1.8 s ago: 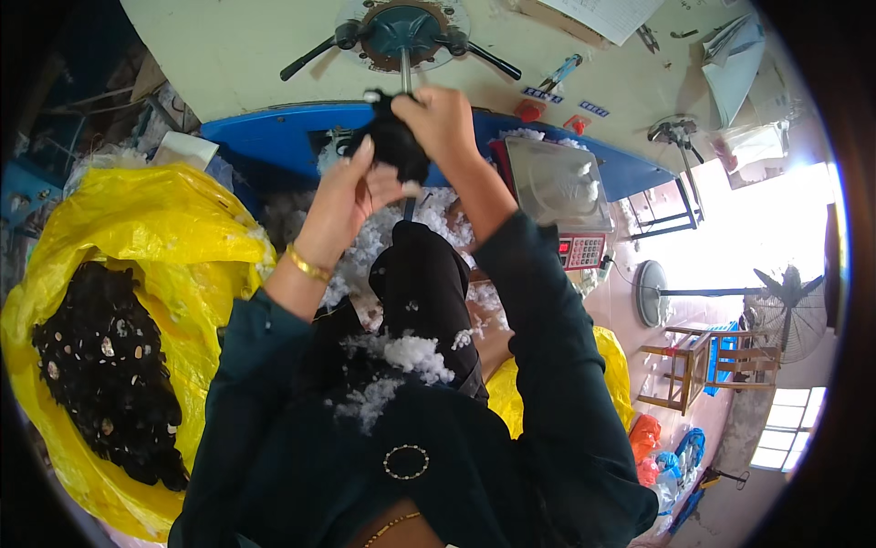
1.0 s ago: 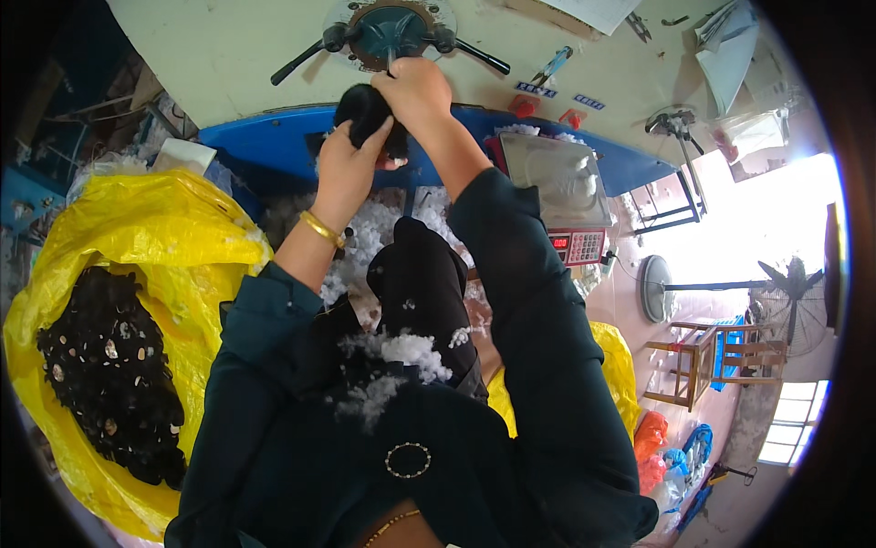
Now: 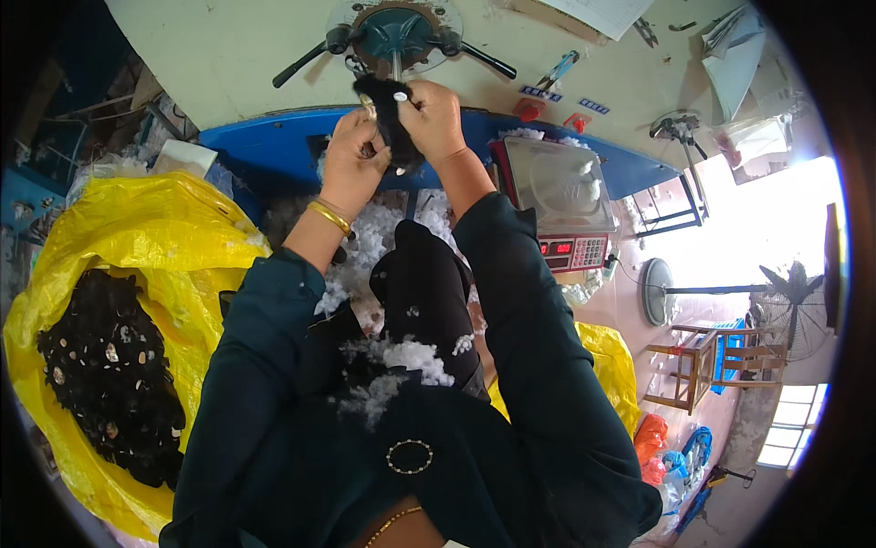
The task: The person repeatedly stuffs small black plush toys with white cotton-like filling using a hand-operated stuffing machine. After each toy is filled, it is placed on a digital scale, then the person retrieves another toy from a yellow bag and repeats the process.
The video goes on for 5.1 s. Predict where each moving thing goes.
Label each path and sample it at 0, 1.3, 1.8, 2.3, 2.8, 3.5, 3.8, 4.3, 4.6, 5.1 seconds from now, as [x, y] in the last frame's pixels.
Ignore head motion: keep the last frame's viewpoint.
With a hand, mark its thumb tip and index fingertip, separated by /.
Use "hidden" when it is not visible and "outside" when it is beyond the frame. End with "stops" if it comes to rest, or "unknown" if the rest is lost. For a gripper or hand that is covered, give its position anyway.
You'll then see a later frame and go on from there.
black plush toy: [389, 123] [430, 165] [413, 171] [381, 173] [430, 202] [555, 197] [475, 193] [515, 289] [599, 337] hidden
clump of white filling: [416, 359] [416, 359] [416, 359] [416, 359] [416, 359] [416, 359] [406, 334] [325, 225] hidden hidden
left hand: [381, 155]/[375, 149] [401, 154]/[398, 153] [404, 169]/[390, 162] [372, 149]/[369, 161] [361, 198]/[367, 196] [339, 281]/[347, 277] [406, 295]/[404, 262] [323, 241]/[321, 232] [272, 255]/[255, 245] [135, 345]/[125, 344]
right hand: [398, 100]/[413, 105] [411, 164]/[413, 111] [399, 192]/[412, 112] [370, 174]/[416, 106] [419, 206]/[452, 140] [597, 192]/[597, 208] [475, 198]/[472, 188] [516, 296]/[499, 262] [589, 332]/[584, 320] [554, 286]/[553, 269]

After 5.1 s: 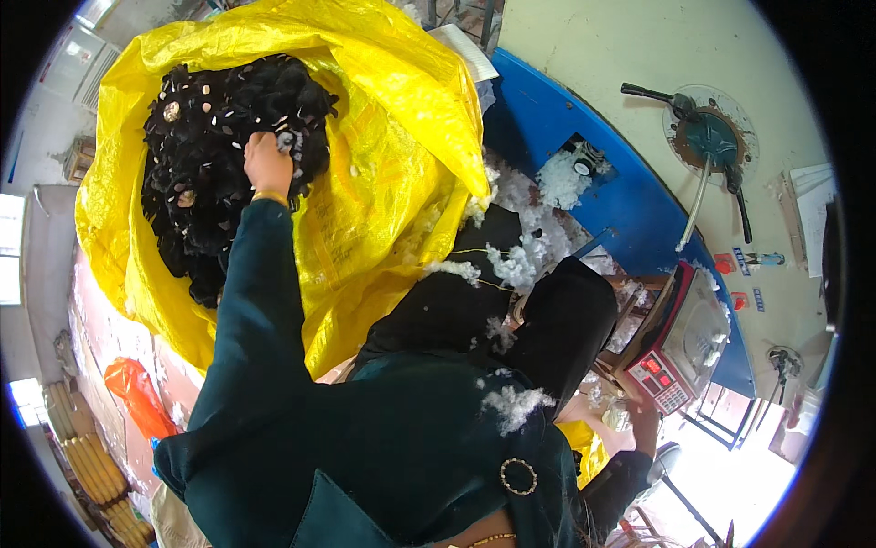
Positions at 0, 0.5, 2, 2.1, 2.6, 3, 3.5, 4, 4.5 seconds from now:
black plush toy: [282, 141] [499, 220] [681, 200] [682, 200] [672, 199] [651, 220] [655, 222] [672, 205] [668, 211]
left hand: [281, 148]/[272, 141] [480, 224]/[481, 188] [676, 252]/[662, 231] [676, 250]/[662, 227] [661, 186]/[664, 202] [653, 266]/[649, 255] [657, 233]/[661, 227] [654, 231]/[658, 220] [659, 240]/[667, 211]
right hand: [632, 403]/[641, 390] [553, 235]/[536, 238] [694, 168]/[697, 182] [694, 164]/[697, 178] [696, 157]/[696, 173] [677, 187]/[681, 203] [680, 189]/[685, 208] [686, 190]/[688, 203] [686, 193]/[690, 211]

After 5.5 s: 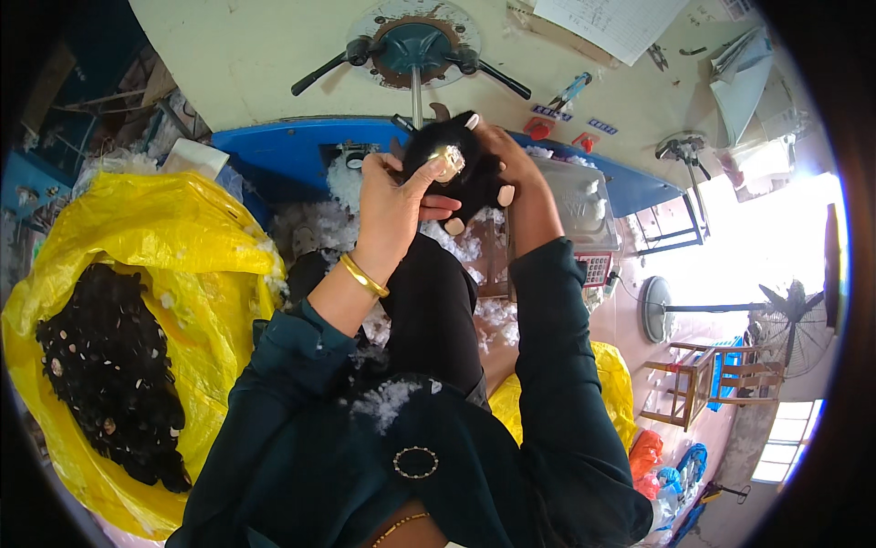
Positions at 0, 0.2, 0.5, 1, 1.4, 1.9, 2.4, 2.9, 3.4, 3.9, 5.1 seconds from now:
black plush toy: [449, 169] [431, 185] [426, 172] [401, 177] [549, 301] hidden hidden hidden hidden hidden hidden
black plush toy: hidden hidden hidden hidden hidden [150, 322] [305, 310] [361, 259] [412, 168] [403, 128] [384, 157]
left hand: [437, 161]/[407, 161] [426, 188]/[405, 172] [433, 190]/[411, 166] [375, 167]/[374, 160] [225, 268]/[218, 265] [155, 323]/[151, 326] [284, 298]/[291, 289] [354, 223]/[371, 215] [389, 126]/[398, 143] [419, 178]/[398, 163] [415, 161]/[407, 168]
right hand: [465, 144]/[450, 134] [437, 191]/[431, 155] [433, 194]/[429, 148] [382, 190]/[439, 127] [538, 304]/[549, 278] [514, 293]/[510, 271] [310, 309]/[308, 286] [370, 254]/[379, 246] [407, 116]/[424, 127] [410, 84]/[418, 94] [399, 113]/[419, 126]

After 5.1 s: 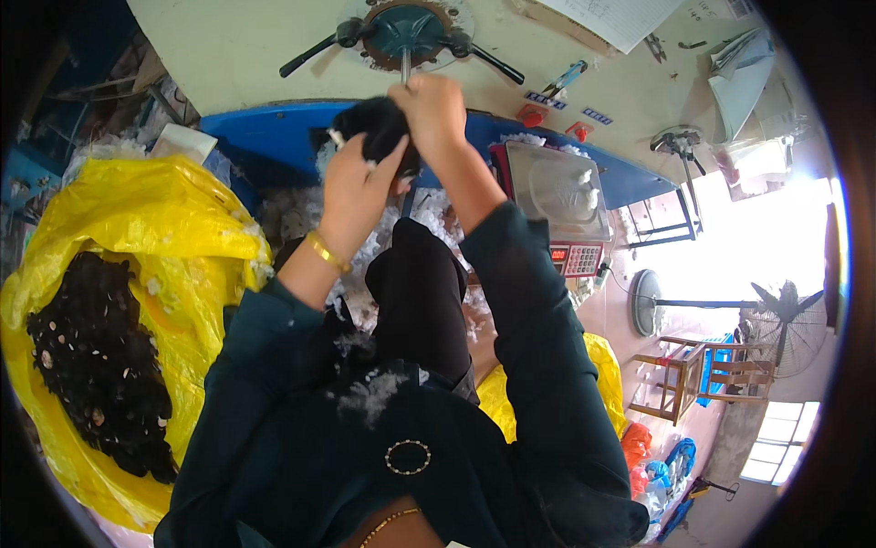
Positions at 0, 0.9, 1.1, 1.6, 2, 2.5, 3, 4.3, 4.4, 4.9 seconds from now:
black plush toy: [375, 137] [395, 128] [393, 148] [397, 173] [425, 182] [431, 175] [386, 157] [555, 212] [546, 207] [504, 278]
left hand: [407, 141]/[398, 149] [397, 159]/[394, 152] [397, 176]/[399, 161] [364, 163]/[361, 149] [400, 167]/[395, 149] [421, 143]/[411, 141] [397, 157]/[379, 132] [353, 252]/[357, 252] [372, 261]/[376, 258] [353, 276]/[344, 253]
right hand: [393, 94]/[413, 107] [410, 95]/[419, 105] [411, 109]/[418, 116] [409, 120]/[428, 136] [424, 136]/[428, 145] [430, 180]/[412, 115] [384, 175]/[418, 98] [587, 196]/[584, 208] [546, 189]/[547, 191] [489, 297]/[495, 246]

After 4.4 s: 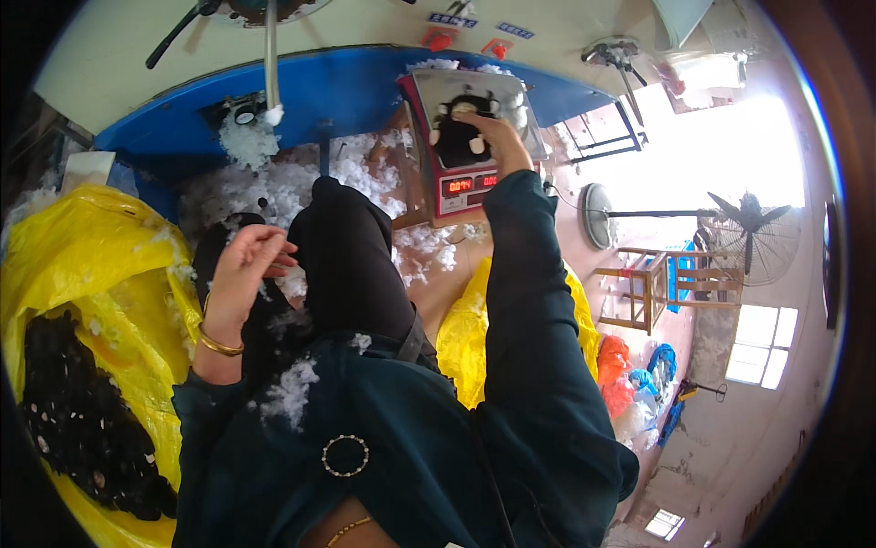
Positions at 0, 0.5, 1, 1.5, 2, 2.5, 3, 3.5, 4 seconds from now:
black plush toy: [463, 132] [425, 217] [301, 88] [312, 92] hidden hidden hidden hidden hidden
black plush toy: hidden hidden hidden hidden hidden [127, 320] [240, 268] [268, 233] [270, 62]
left hand: [274, 239]/[279, 233] [257, 261]/[244, 238] [290, 134]/[255, 110] [306, 160]/[265, 124] [74, 348]/[65, 332] [109, 338]/[98, 326] [213, 240]/[202, 216] [232, 177]/[259, 172] [281, 118]/[257, 107]
right hand: [458, 112]/[461, 114] [412, 242]/[406, 185] [289, 71]/[289, 65] [326, 65]/[311, 75] [488, 265]/[484, 237] [246, 250]/[225, 241] [252, 257]/[248, 247] [273, 238]/[289, 221] [263, 19]/[293, 22]

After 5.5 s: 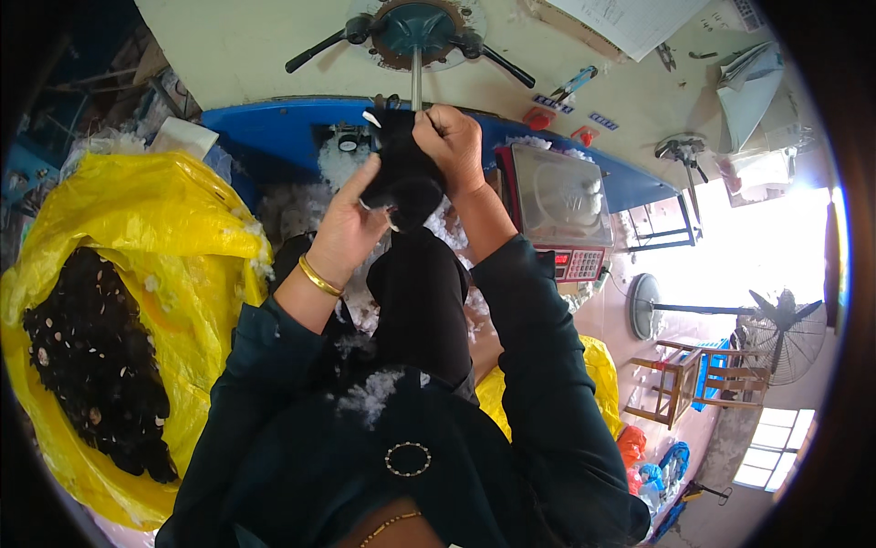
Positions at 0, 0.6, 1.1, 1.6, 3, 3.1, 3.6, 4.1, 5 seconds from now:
black plush toy: [404, 167] [408, 161] [397, 166] [436, 186] [386, 166] [398, 182] [557, 216] [556, 214] hidden
black plush toy: hidden hidden hidden hidden hidden hidden hidden [129, 340] [147, 301]
left hand: [384, 182]/[395, 157] [423, 183]/[408, 149] [363, 165]/[370, 146] [416, 182]/[413, 157] [369, 149]/[367, 146] [376, 168]/[374, 166] [331, 230]/[338, 231] [142, 329]/[119, 342] [147, 304]/[142, 298]
right hand: [415, 120]/[436, 135] [416, 110]/[432, 124] [414, 130]/[433, 142] [440, 164]/[441, 140] [371, 175]/[428, 107] [378, 200]/[429, 119] [565, 196]/[566, 208] [610, 236]/[598, 251] [548, 308]/[552, 295]

